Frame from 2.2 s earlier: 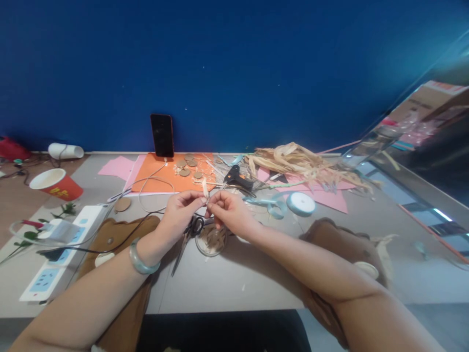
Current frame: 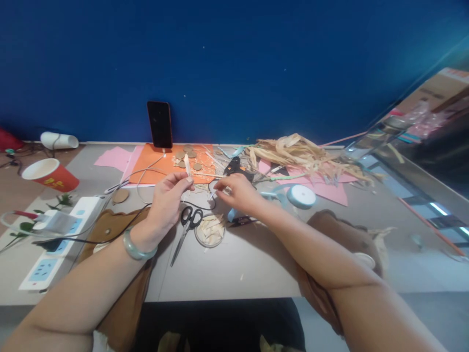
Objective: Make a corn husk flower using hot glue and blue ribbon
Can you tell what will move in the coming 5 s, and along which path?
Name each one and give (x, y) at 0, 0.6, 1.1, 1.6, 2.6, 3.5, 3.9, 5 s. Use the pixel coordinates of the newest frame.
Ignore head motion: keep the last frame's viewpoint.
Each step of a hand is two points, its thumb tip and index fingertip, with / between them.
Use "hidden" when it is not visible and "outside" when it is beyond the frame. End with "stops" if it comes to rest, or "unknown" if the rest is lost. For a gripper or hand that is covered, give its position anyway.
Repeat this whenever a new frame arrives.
corn husk flower bud: (188, 167) (189, 168) (190, 167) (196, 171) (197, 172) (201, 174) (203, 178) (207, 180)
left hand: (193, 179)/(189, 179) (195, 180)/(191, 179) (195, 178)/(191, 179) (201, 182)/(196, 182) (200, 182)/(198, 183) (205, 186)/(203, 187) (209, 189)/(205, 190) (210, 193)/(208, 193)
right hand: (217, 192)/(214, 191) (198, 193)/(197, 191) (206, 184)/(209, 190) (206, 193)/(207, 179) (208, 187)/(202, 184) (208, 181)/(215, 182) (206, 183)/(213, 183) (207, 184)/(216, 175)

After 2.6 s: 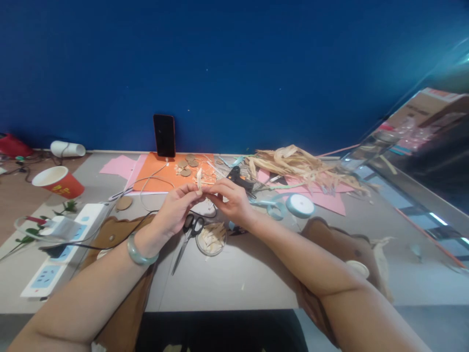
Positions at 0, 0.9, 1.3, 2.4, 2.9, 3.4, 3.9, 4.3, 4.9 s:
corn husk flower bud: (199, 181) (203, 183) (205, 186) (209, 189) (205, 186) (212, 190) stops
left hand: (203, 191)/(200, 192) (208, 194)/(205, 195) (211, 198)/(207, 198) (212, 201)/(210, 201) (210, 198)/(206, 198) (214, 202)/(210, 200) (215, 204)/(211, 202) stops
right hand: (210, 195)/(204, 193) (210, 189)/(216, 190) (208, 192)/(215, 191) (210, 192)/(218, 184) (215, 189)/(221, 176) (211, 195)/(218, 180) stops

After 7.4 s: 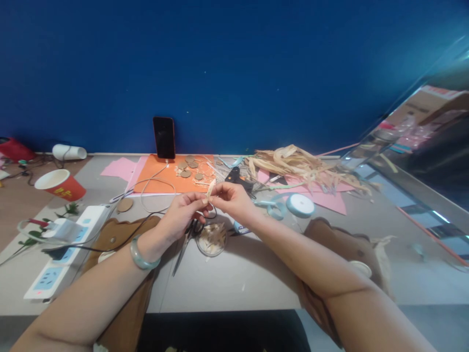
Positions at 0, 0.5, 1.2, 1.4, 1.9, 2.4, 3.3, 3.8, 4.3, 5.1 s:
corn husk flower bud: (210, 190) (213, 190) (211, 189) (213, 189) (215, 187) (221, 181) (213, 191) (212, 192) (207, 189) (203, 183)
left hand: (212, 200)/(210, 203) (213, 202)/(211, 204) (212, 198)/(210, 201) (213, 199)/(212, 201) (208, 198)/(210, 195) (203, 193)/(202, 189) (214, 203)/(209, 204) (212, 203)/(208, 205) (209, 198)/(206, 200) (205, 193)/(203, 196)
right hand: (208, 199)/(211, 197) (208, 199)/(214, 200) (208, 195)/(211, 196) (210, 193)/(214, 197) (213, 190)/(219, 197) (219, 182)/(227, 188) (211, 196)/(217, 199) (210, 197)/(216, 201) (213, 189)/(214, 191) (231, 168)/(229, 174)

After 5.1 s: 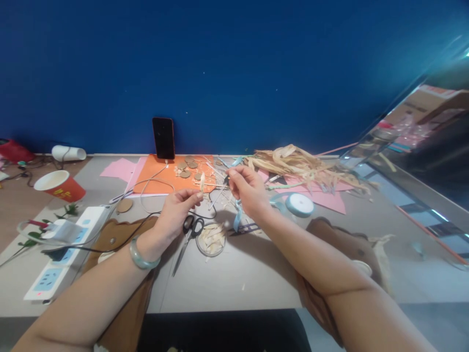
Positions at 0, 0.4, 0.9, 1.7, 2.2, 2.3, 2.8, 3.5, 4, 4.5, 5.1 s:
corn husk flower bud: (202, 183) (202, 186) (200, 184) (192, 179) (190, 178) (189, 177) (191, 178) (196, 179) (200, 185) (207, 189) (211, 191)
black hot glue gun: (236, 176) (236, 176) (236, 176) (244, 156) (225, 169) (229, 174) (232, 182) (238, 178) stops
left hand: (205, 193)/(202, 196) (206, 194)/(202, 200) (203, 194)/(199, 199) (197, 187)/(195, 192) (196, 186)/(192, 189) (194, 186)/(191, 188) (194, 187)/(192, 188) (199, 190)/(197, 192) (203, 192)/(200, 196) (211, 197)/(208, 201) (214, 201)/(209, 203)
right hand: (230, 169)/(228, 174) (216, 182)/(219, 187) (245, 179)/(249, 176) (239, 164)/(242, 158) (226, 178)/(228, 177) (231, 180)/(232, 175) (238, 186)/(238, 173) (213, 218)/(215, 222) (215, 190)/(220, 195) (212, 199)/(218, 198) (211, 202)/(215, 190)

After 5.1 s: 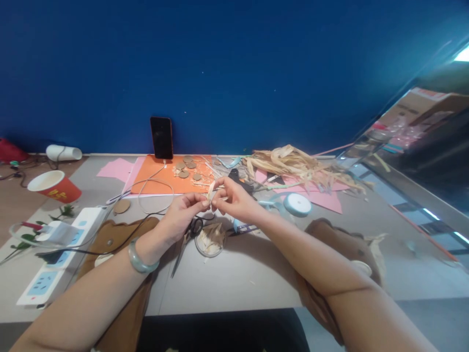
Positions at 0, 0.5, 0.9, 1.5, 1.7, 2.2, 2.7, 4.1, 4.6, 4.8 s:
small corn husk petal: (215, 196) (216, 192) (220, 188) (221, 188) (221, 188) (221, 188) (227, 183) (216, 187) stops
right hand: (210, 203)/(214, 190) (208, 197)/(211, 200) (211, 192)/(215, 197) (213, 194)/(216, 197) (213, 195)/(216, 200) (214, 195)/(216, 199) (221, 189)/(224, 192) (211, 197)/(218, 196) stops

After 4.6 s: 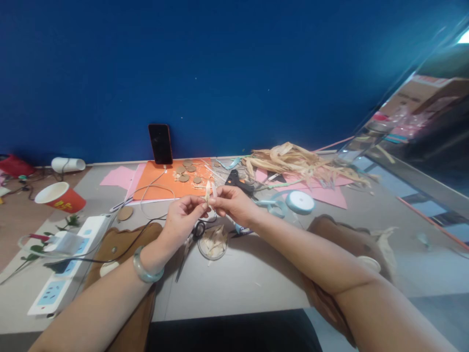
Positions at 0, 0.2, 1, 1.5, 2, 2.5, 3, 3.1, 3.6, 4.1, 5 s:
right hand: (209, 202)/(216, 202) (208, 203)/(216, 202) (209, 200)/(215, 201) (208, 201)/(215, 202) (207, 204)/(209, 203) (208, 203)/(212, 203) (207, 202)/(211, 202) (209, 197)/(214, 201) (209, 191)/(204, 206) (208, 198)/(208, 205) (212, 192)/(220, 202)

